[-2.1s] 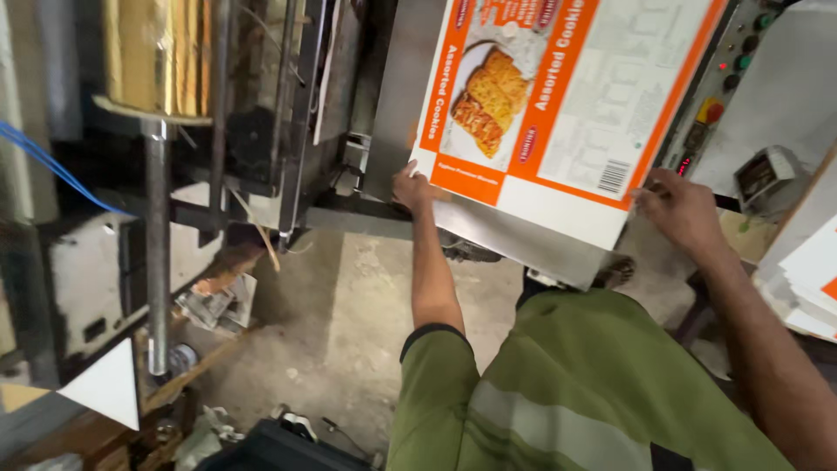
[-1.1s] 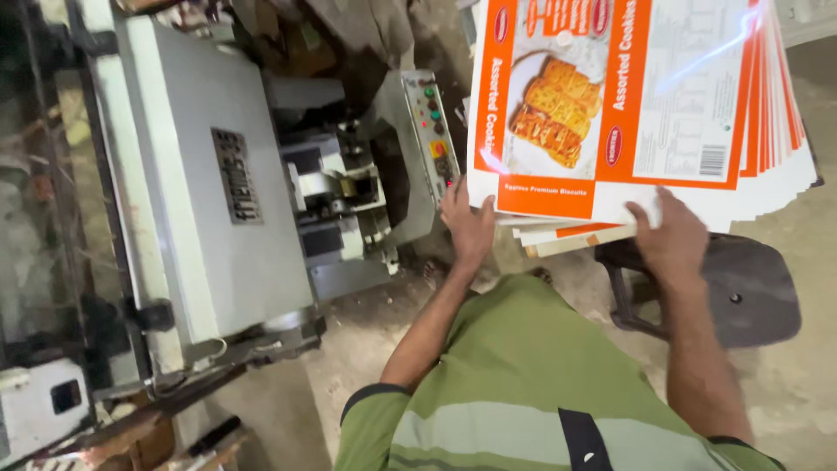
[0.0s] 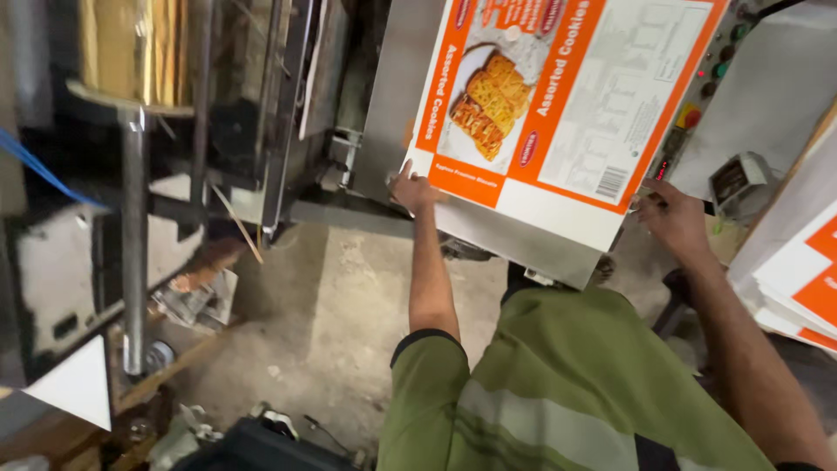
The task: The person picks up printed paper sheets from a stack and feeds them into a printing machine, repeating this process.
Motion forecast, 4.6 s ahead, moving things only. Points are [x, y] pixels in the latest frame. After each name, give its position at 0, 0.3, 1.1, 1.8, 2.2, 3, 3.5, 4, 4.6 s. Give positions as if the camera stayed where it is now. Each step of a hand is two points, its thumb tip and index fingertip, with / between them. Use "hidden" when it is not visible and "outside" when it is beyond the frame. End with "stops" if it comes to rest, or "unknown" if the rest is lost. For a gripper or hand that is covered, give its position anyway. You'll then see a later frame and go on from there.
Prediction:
orange and white printed cookie box sheet: [562, 81] [455, 68] hidden hidden hidden hidden hidden hidden hidden
orange and white printed cookie box sheet: [807, 262] [807, 262] outside [690, 117] [573, 103] hidden hidden hidden hidden
orange and white printed cookie box sheet: hidden hidden hidden outside outside outside outside [636, 93] [503, 99]
left hand: [414, 176]/[409, 160] [375, 150]/[372, 140] [785, 278]/[795, 246] [491, 197]/[488, 179] [424, 187]/[421, 173] [736, 251]/[726, 224] [832, 255]/[831, 216] [471, 180]/[467, 163] [408, 163]/[406, 151]
right hand: [635, 201]/[641, 182] [653, 239]/[664, 199] outside [772, 251]/[810, 231] [642, 212]/[655, 192] outside outside [709, 216]/[733, 196] [641, 234]/[647, 204]

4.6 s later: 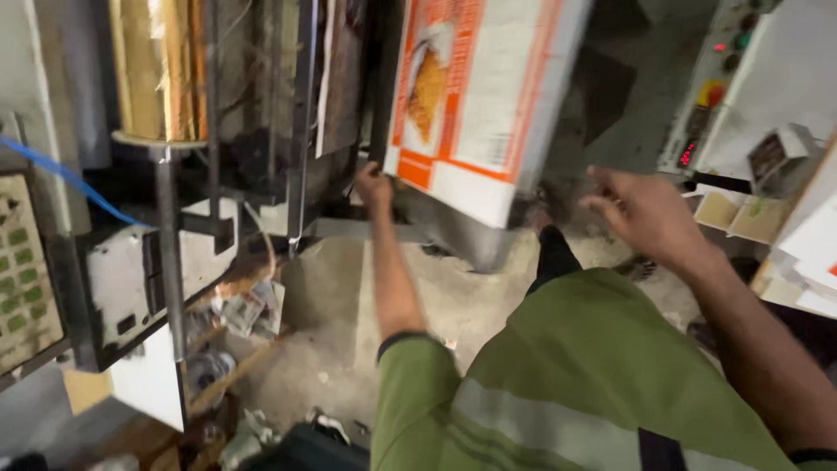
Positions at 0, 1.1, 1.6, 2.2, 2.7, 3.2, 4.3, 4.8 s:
orange and white printed cookie box sheet: [813, 242] outside [584, 98] [445, 98] hidden hidden hidden hidden
orange and white printed cookie box sheet: hidden outside outside outside outside outside [488, 88] hidden
left hand: [380, 166]/[377, 154] [782, 204]/[778, 160] [446, 188]/[440, 173] [366, 166]/[363, 154] [707, 211]/[697, 187] [812, 202]/[809, 164] [382, 169]/[373, 161] [694, 194]/[687, 167]
right hand: [596, 207]/[600, 175] outside [668, 191]/[695, 165] [607, 204]/[617, 167] outside outside [599, 201]/[604, 170] outside

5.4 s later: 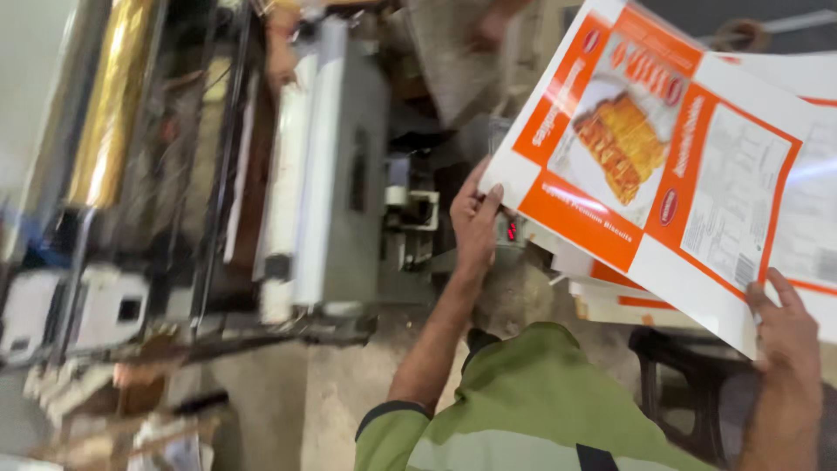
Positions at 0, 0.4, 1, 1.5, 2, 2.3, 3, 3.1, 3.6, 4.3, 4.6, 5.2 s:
orange and white printed cookie box sheet: [667, 164] [393, 153] [306, 161] [306, 161] [306, 161] [306, 161] hidden hidden hidden hidden hidden hidden
orange and white printed cookie box sheet: [808, 196] [808, 196] [808, 196] [722, 174] [705, 171] [610, 133] [388, 158] [383, 167] hidden hidden hidden hidden
orange and white printed cookie box sheet: hidden hidden hidden hidden hidden [718, 258] [718, 258] [718, 258] [724, 197] [655, 145] [523, 125] [424, 167]
left hand: [497, 190]/[487, 163] [359, 249]/[350, 235] [310, 243]/[306, 241] [469, 203]/[466, 199] [550, 194]/[543, 175] [455, 176]/[442, 146] [334, 251]/[330, 243] [322, 247]/[320, 245] [459, 192]/[457, 179] [484, 165]/[476, 140] [385, 218]/[371, 202] [340, 245]/[337, 236]
right hand: [753, 284]/[764, 270] [506, 212]/[514, 197] [424, 226]/[427, 208] [711, 276]/[756, 278] [761, 289]/[789, 295] [706, 252]/[703, 238] [449, 211]/[457, 199] [431, 210]/[439, 196] [718, 264]/[759, 266] [730, 253]/[741, 241] [586, 195]/[596, 179] [452, 204]/[458, 190]

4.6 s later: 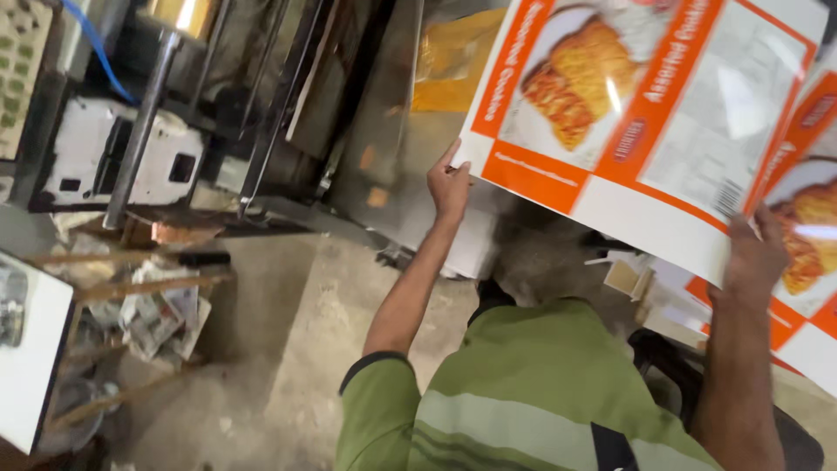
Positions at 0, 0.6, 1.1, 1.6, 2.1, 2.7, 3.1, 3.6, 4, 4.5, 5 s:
orange and white printed cookie box sheet: [654, 98] [509, 109] [483, 107] [450, 105] [407, 103] hidden hidden hidden hidden hidden hidden
orange and white printed cookie box sheet: [800, 235] [800, 235] outside outside [699, 122] [512, 101] hidden hidden hidden hidden hidden
orange and white printed cookie box sheet: hidden hidden hidden hidden [786, 244] [786, 244] [786, 244] outside outside [575, 104] [497, 110]
left hand: [469, 165]/[458, 141] [390, 171]/[388, 160] [487, 136]/[489, 126] [696, 232]/[694, 207] [503, 170]/[492, 144] [395, 166]/[392, 154] [372, 105]/[372, 94] [713, 255]/[708, 230] [717, 172]/[716, 137] [444, 170]/[441, 155] [390, 157]/[392, 152]
right hand: [733, 219]/[749, 203] [556, 174]/[566, 159] [809, 305]/outside outside [757, 252]/[763, 236] [565, 176]/[575, 163] [698, 218]/[725, 201] [814, 343]/outside outside [631, 192]/[647, 174] [579, 171]/[573, 141]

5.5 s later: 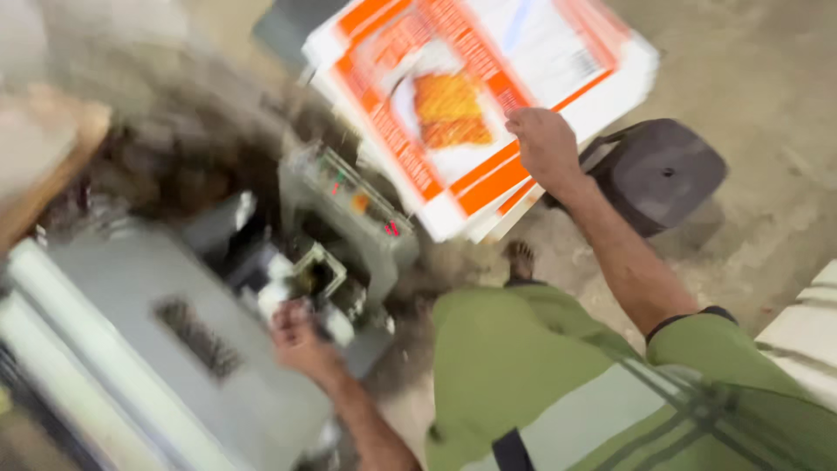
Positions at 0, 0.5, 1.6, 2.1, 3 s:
orange and white printed cookie box sheet: [477, 85] [479, 73] [245, 311] [229, 337] [199, 389]
orange and white printed cookie box sheet: hidden hidden [400, 229] [467, 67] [431, 122]
left hand: [305, 315]/[293, 307] [417, 217]/[400, 207] [280, 390]/[282, 389] [267, 368]/[257, 357] outside
right hand: [510, 145]/[512, 119] [560, 140]/[586, 108] [329, 306]/[324, 289] [483, 140]/[494, 102] [527, 155]/[543, 139]

